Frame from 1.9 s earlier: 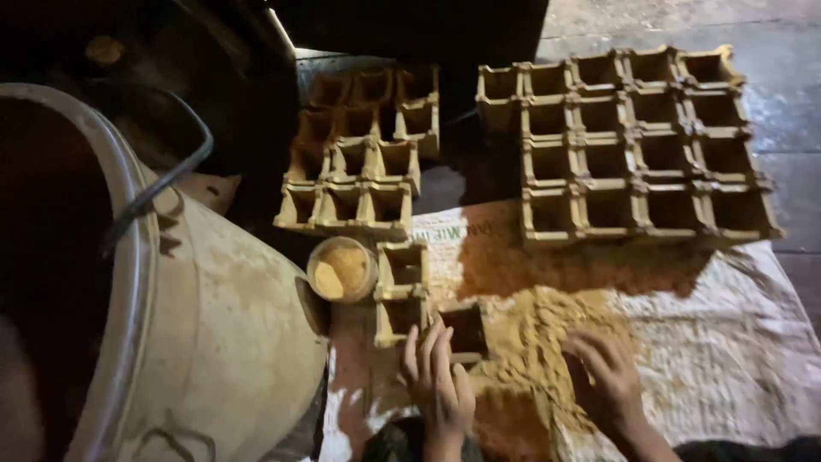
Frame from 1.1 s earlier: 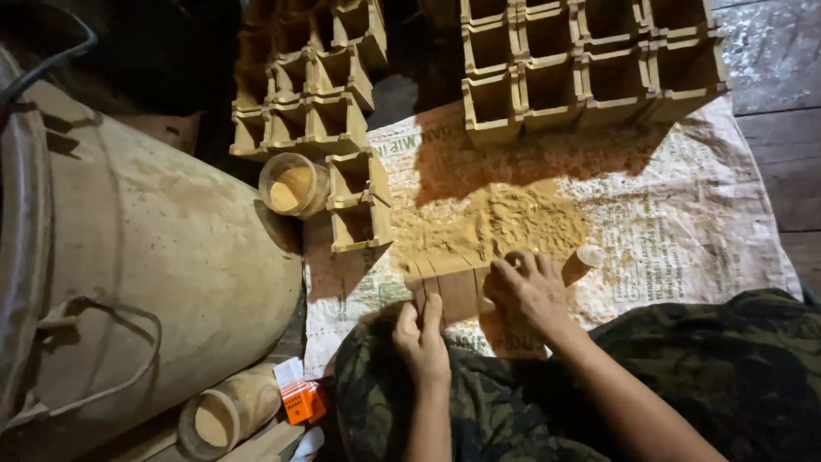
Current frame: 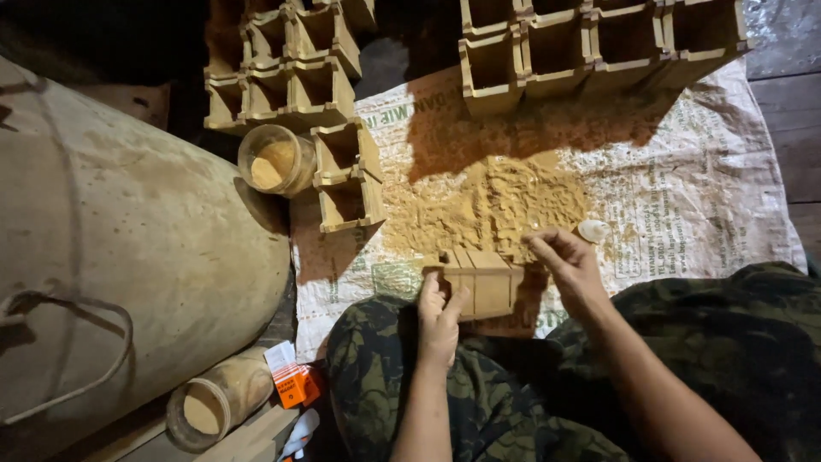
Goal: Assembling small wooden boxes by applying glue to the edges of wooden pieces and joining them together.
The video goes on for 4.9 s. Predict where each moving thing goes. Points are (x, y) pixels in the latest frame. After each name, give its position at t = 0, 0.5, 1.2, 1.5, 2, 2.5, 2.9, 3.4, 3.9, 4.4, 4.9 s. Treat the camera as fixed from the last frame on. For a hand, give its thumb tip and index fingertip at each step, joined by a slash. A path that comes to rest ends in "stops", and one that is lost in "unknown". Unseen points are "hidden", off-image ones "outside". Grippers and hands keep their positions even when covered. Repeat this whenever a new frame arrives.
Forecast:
small grooved wooden box: (481, 284) (471, 277) (470, 276) (470, 275) (469, 275) (472, 277) (471, 273) (441, 271) (472, 270) stops
left hand: (466, 290)/(454, 263) (457, 293)/(445, 273) (481, 289)/(460, 286) (481, 289)/(461, 284) (484, 291)/(460, 285) (483, 295)/(462, 290) (486, 287)/(462, 285) (446, 274)/(424, 272) (479, 295)/(451, 279) (495, 285)/(465, 263) (495, 291)/(466, 265)
right hand: (535, 245)/(530, 244) (503, 268)/(509, 256) (503, 264)/(508, 248) (504, 271)/(511, 249) (496, 261)/(508, 247) (504, 260)/(510, 251) (481, 273)/(504, 247) (522, 264)/(524, 248) (530, 243)/(532, 245) (481, 286)/(482, 262) (485, 284)/(488, 253)

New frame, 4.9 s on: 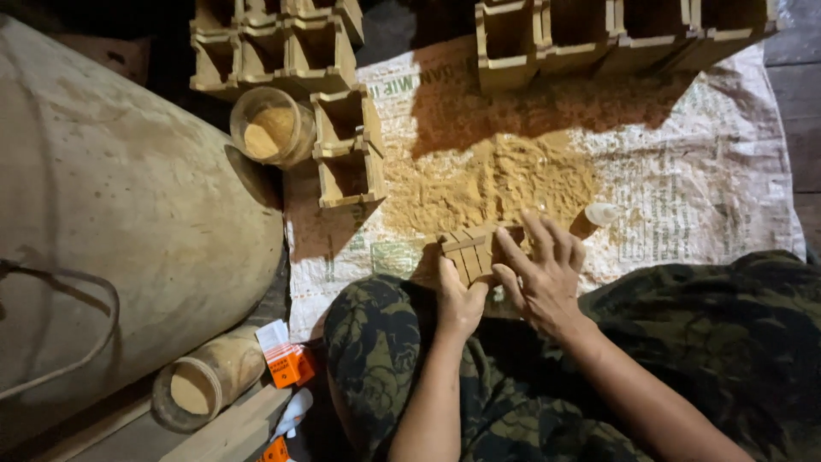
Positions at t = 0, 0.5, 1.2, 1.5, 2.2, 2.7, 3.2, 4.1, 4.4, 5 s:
left hand: (500, 273)/(470, 246) (491, 275)/(460, 243) (494, 277)/(464, 249) (497, 276)/(462, 245) (488, 283)/(469, 254) (506, 277)/(476, 259) (483, 284)/(470, 252) (509, 274)/(478, 256) stops
right hand: (493, 265)/(497, 234) (485, 276)/(484, 254) (487, 275)/(488, 246) (484, 289)/(482, 254) (489, 227)/(481, 214) (514, 204)/(520, 208) (481, 236)/(478, 232) (525, 192)/(522, 190) (511, 199)/(509, 195) (499, 215)/(496, 210)

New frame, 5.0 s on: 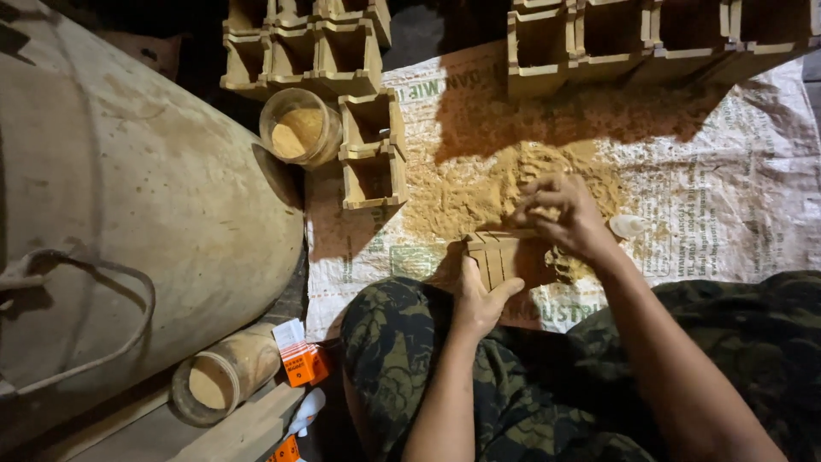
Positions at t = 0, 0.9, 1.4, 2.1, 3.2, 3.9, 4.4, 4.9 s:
left hand: (529, 284)/(499, 258) (523, 285)/(499, 260) (525, 282)/(494, 266) (495, 294)/(490, 252) (528, 286)/(496, 262) (508, 287)/(487, 272) (525, 283)/(493, 266) (526, 285)/(497, 264)
right hand: (522, 225)/(519, 220) (511, 210)/(504, 204) (532, 202)/(534, 202) (496, 229)/(496, 207) (508, 282)/(516, 246) (526, 267)/(530, 266) (550, 229)/(552, 230) (529, 228)/(531, 221)

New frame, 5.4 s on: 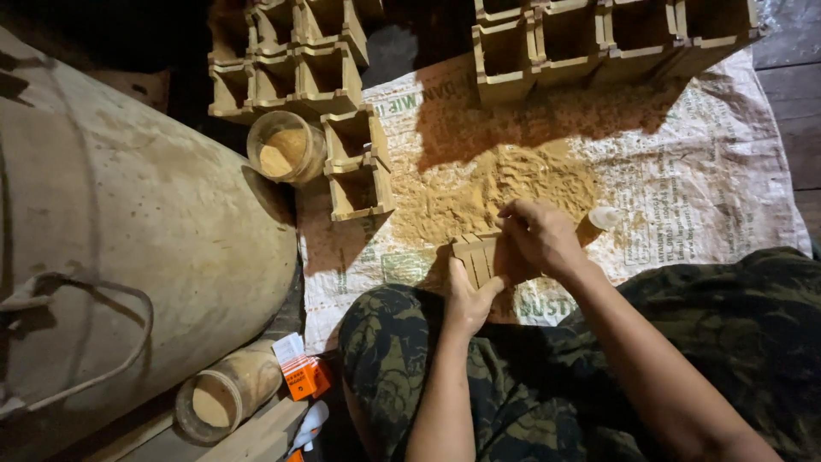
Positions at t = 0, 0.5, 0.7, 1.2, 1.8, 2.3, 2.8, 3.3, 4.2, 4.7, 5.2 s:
left hand: (507, 281)/(483, 263) (491, 290)/(483, 251) (487, 295)/(479, 255) (513, 282)/(483, 260) (508, 279)/(479, 264) (491, 289)/(480, 261) (492, 288)/(478, 247) (495, 287)/(481, 262) (520, 278)/(484, 261) (513, 280)/(479, 258) (513, 277)/(480, 259)
right hand: (508, 226)/(504, 217) (481, 250)/(480, 236) (458, 250)/(467, 230) (522, 209)/(518, 198) (525, 208)/(530, 208) (480, 251)/(481, 232) (475, 246)/(475, 225) (490, 217)/(488, 196) (526, 240)/(540, 224) (534, 250)/(540, 209) (507, 279)/(510, 253)

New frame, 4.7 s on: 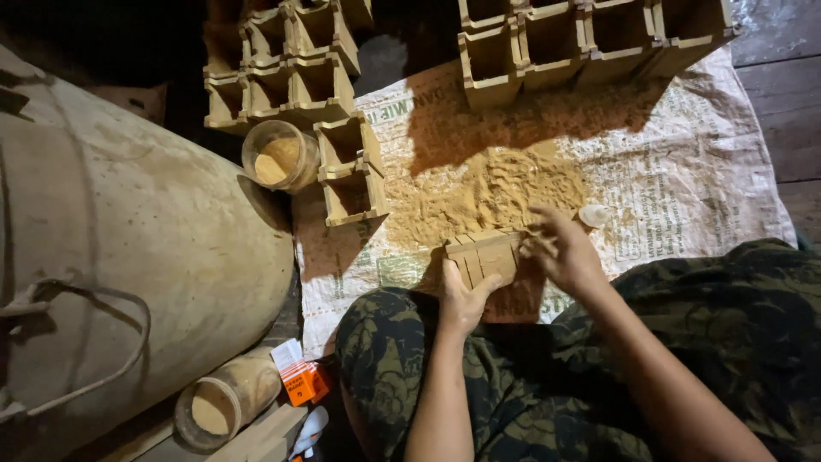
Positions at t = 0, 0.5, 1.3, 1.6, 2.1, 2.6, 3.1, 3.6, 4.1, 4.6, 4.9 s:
small grooved wooden box: (485, 258) (483, 256) (489, 260) (497, 267) (501, 266) (502, 263) (499, 263) (502, 264) (503, 266) (497, 267) (494, 262)
small white glue bottle: (591, 216) (591, 216) (591, 216) (599, 213) (528, 300) (528, 306) (522, 298) (526, 300) (537, 298) (510, 284) (490, 278)
left hand: (506, 280)/(472, 259) (506, 276)/(473, 260) (504, 274)/(475, 267) (503, 270)/(473, 259) (464, 256)/(457, 258) (472, 257)/(458, 260) (518, 293)/(482, 255) (495, 296)/(472, 264) (510, 292)/(484, 258) (443, 263)/(469, 278) (424, 269)/(472, 273)
right hand: (526, 250)/(529, 209) (499, 278)/(501, 253) (601, 234)/(633, 212) (595, 222)/(599, 210) (531, 318)/(536, 296) (527, 317)/(529, 301) (532, 312)/(529, 293) (542, 314)/(531, 292) (545, 309)/(534, 288) (522, 290)/(519, 278) (508, 283)/(504, 275)

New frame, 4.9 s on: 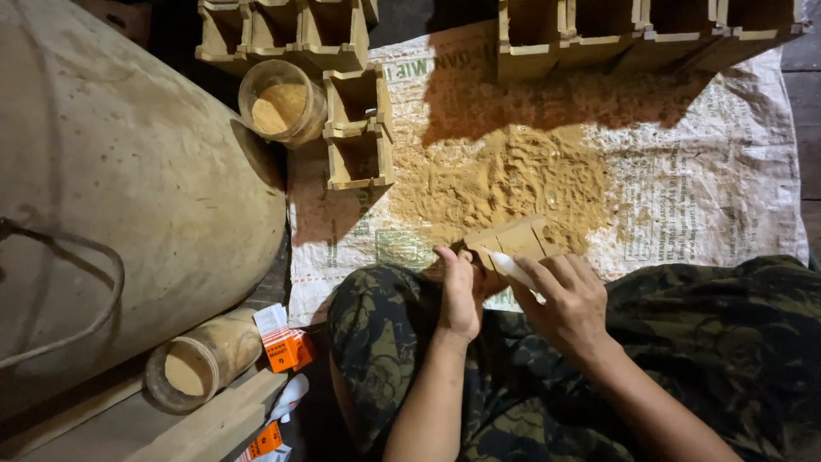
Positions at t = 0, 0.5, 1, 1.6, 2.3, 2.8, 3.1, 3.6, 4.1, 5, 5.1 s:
small white glue bottle: (511, 268) (501, 263) (498, 264) (496, 266) (496, 264) (502, 262) (507, 263) (515, 263) (524, 260) (540, 257) (540, 255)
left hand: (432, 248)/(481, 258) (437, 240)/(480, 232) (438, 248)/(486, 257) (436, 247)/(492, 242) (437, 250)/(489, 256) (444, 251)/(490, 241) (442, 251)/(488, 244) (440, 254)/(478, 245) (435, 250)/(477, 266) (434, 251)/(469, 266) (434, 251)/(470, 267)
right hand: (520, 274)/(519, 265) (510, 266)/(510, 262) (509, 264)/(502, 261) (503, 263)/(501, 264) (504, 265)/(498, 264) (508, 263)/(504, 265) (514, 262)/(512, 265) (524, 263)/(517, 260) (533, 263)/(527, 257) (547, 258)/(545, 257) (546, 258)/(547, 256)

